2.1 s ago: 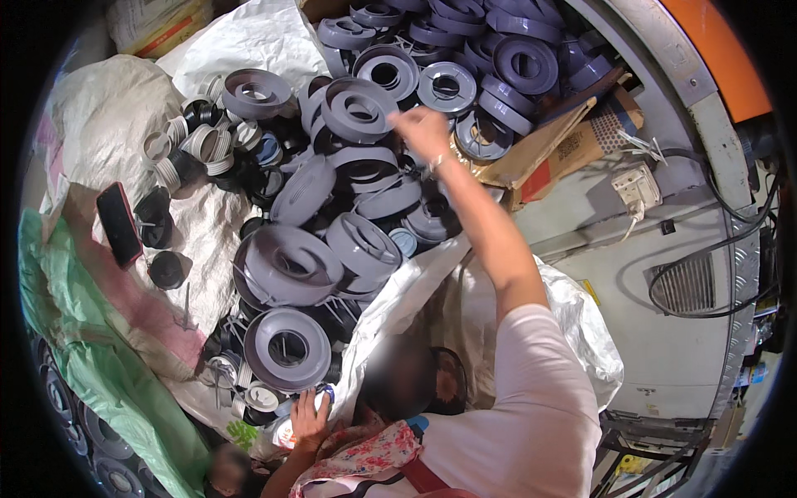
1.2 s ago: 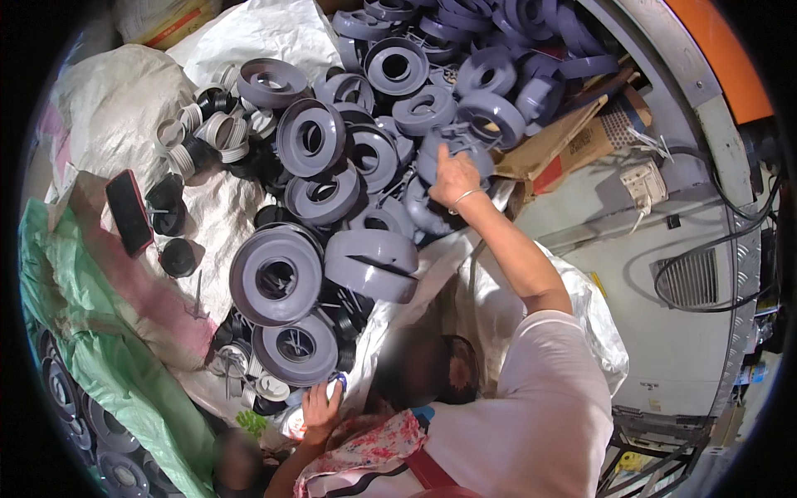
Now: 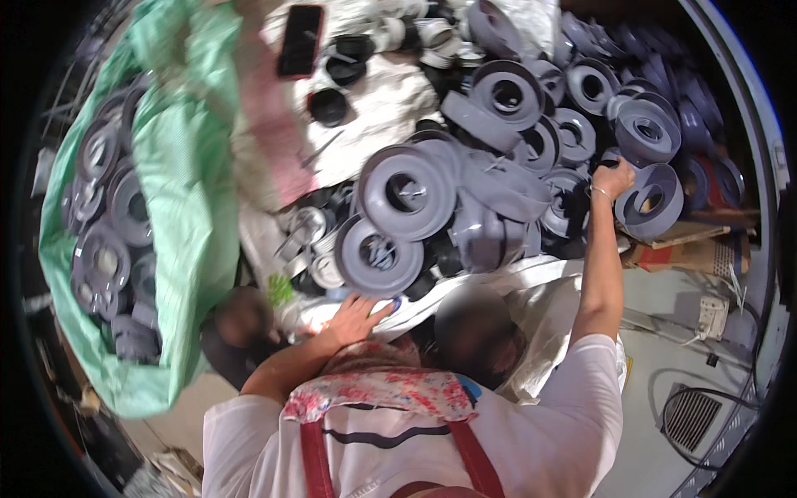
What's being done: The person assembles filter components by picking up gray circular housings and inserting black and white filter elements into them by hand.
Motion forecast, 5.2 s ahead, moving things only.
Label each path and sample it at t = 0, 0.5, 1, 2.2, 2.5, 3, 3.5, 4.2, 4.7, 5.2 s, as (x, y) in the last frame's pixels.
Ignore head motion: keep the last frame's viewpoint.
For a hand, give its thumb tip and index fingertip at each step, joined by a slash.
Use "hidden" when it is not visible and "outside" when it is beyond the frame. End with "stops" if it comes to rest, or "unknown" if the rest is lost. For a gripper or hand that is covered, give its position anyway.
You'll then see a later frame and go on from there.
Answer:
gray circular housing: (379, 254) (383, 244) (279, 244) (272, 289) (278, 311) (227, 268) (73, 265) stops
white filter element: hidden hidden (399, 17) (298, 269) (300, 296) (251, 259) (69, 256) stops
gray circular housing: (406, 192) (406, 192) (406, 192) (406, 192) (406, 192) (406, 192) (406, 192) (292, 277) (296, 290) (51, 223)
black filter element: hidden hidden hidden (340, 209) (340, 209) (340, 209) (362, 182) (284, 311) (294, 324) (153, 260)
left hand: (375, 323)/(392, 304) (360, 267)/(353, 269) (285, 262)/(267, 251) (248, 325)/(261, 299) (246, 345)/(264, 317) (224, 345)/(202, 311) (290, 267)/(291, 258) (262, 317)/(274, 290) (271, 341)/(279, 309) unknown
right hand: (609, 168)/(619, 158) (533, 143)/(540, 116) (379, 38)/(404, 5) (279, 322)/(279, 263) (293, 344)/(271, 304) (276, 289)/(292, 307) (374, 192)/(386, 173) (298, 313)/(294, 269) (286, 321)/(314, 301) (363, 214)/(381, 195)

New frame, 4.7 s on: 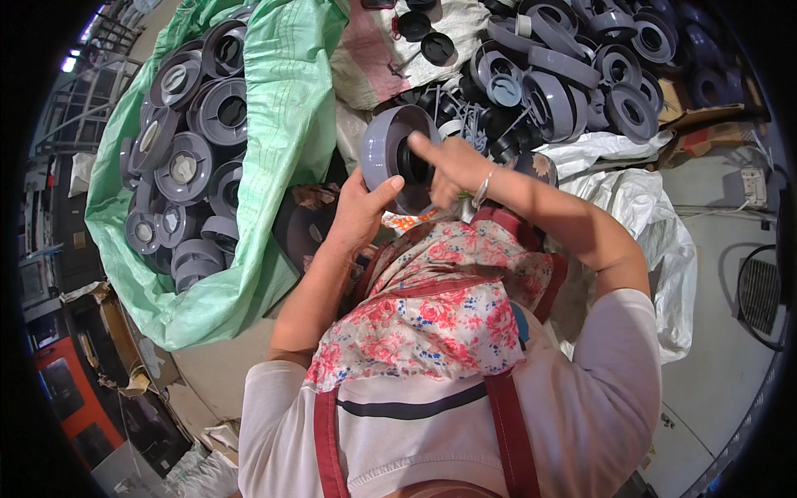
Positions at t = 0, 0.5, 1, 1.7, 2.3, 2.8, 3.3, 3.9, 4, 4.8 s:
gray circular housing: (401, 159) (145, 85) (171, 79) stops
black filter element: (415, 159) (269, 102) (167, 78) stops
gray circular housing: (496, 68) (497, 68) (419, 86) (391, 129) (410, 158) (402, 151) (412, 165) (399, 156) (393, 150) (131, 101)
pale blue filter element: (503, 90) (506, 88) (477, 99) (414, 128) (416, 160) (413, 144) (420, 158) (403, 149) (400, 139) hidden
white filter element: hidden (518, 25) (518, 25) (518, 25) (518, 25) (518, 25) (518, 25) (518, 25) (518, 25) (466, 56)
left hand: (393, 174)/(394, 157) (186, 118)/(119, 120) (418, 111)/(402, 104) (379, 140)/(388, 128) (386, 156)/(401, 150) (388, 160)/(396, 153) (387, 165)/(403, 160) (375, 155)/(391, 149) (379, 161)/(388, 149) (267, 128)/(277, 114)
right hand: (407, 159)/(423, 161) (455, 101)/(468, 88) (438, 131)/(438, 124) (409, 149)/(403, 104) (434, 181)/(400, 139) (409, 175)/(422, 126) (445, 185)/(400, 154) (418, 178)/(396, 129) (399, 159)/(403, 131) (509, 43)/(513, 33)

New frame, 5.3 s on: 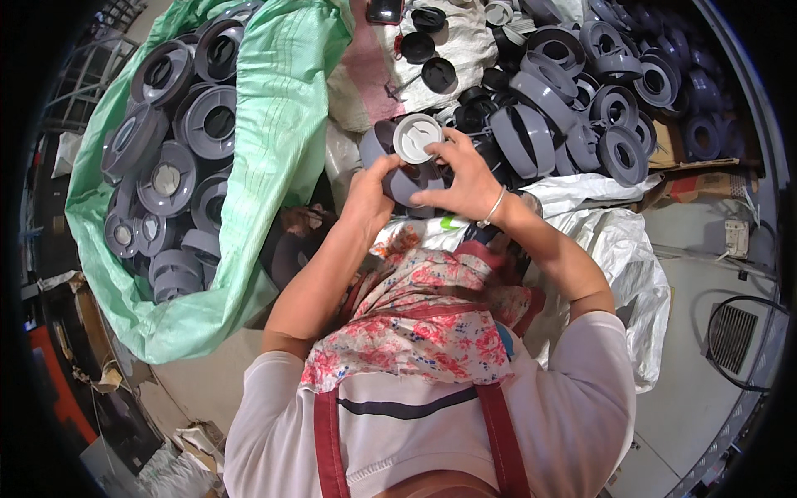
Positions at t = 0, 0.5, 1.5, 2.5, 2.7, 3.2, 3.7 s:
gray circular housing: (398, 164) (390, 210) (373, 216) hidden hidden hidden hidden
white filter element: (417, 137) (405, 182) (393, 215) hidden hidden hidden hidden
gray circular housing: (513, 142) (513, 142) (513, 142) (356, 168) (348, 157) (377, 181) (188, 112)
black filter element: (438, 75) (438, 75) (438, 75) (422, 47) (401, 98) (386, 185) hidden
left hand: (390, 153)/(402, 151) (372, 220)/(387, 188) (378, 238)/(378, 204) (349, 173)/(348, 162) (365, 188)/(324, 152) (359, 189)/(369, 177) (260, 146)/(152, 127)
right hand: (422, 196)/(431, 148) (407, 204)/(414, 143) (399, 181)/(404, 213) (428, 89)/(431, 52) (399, 116)/(411, 82) (392, 206)/(377, 156) (421, 148)/(444, 117)

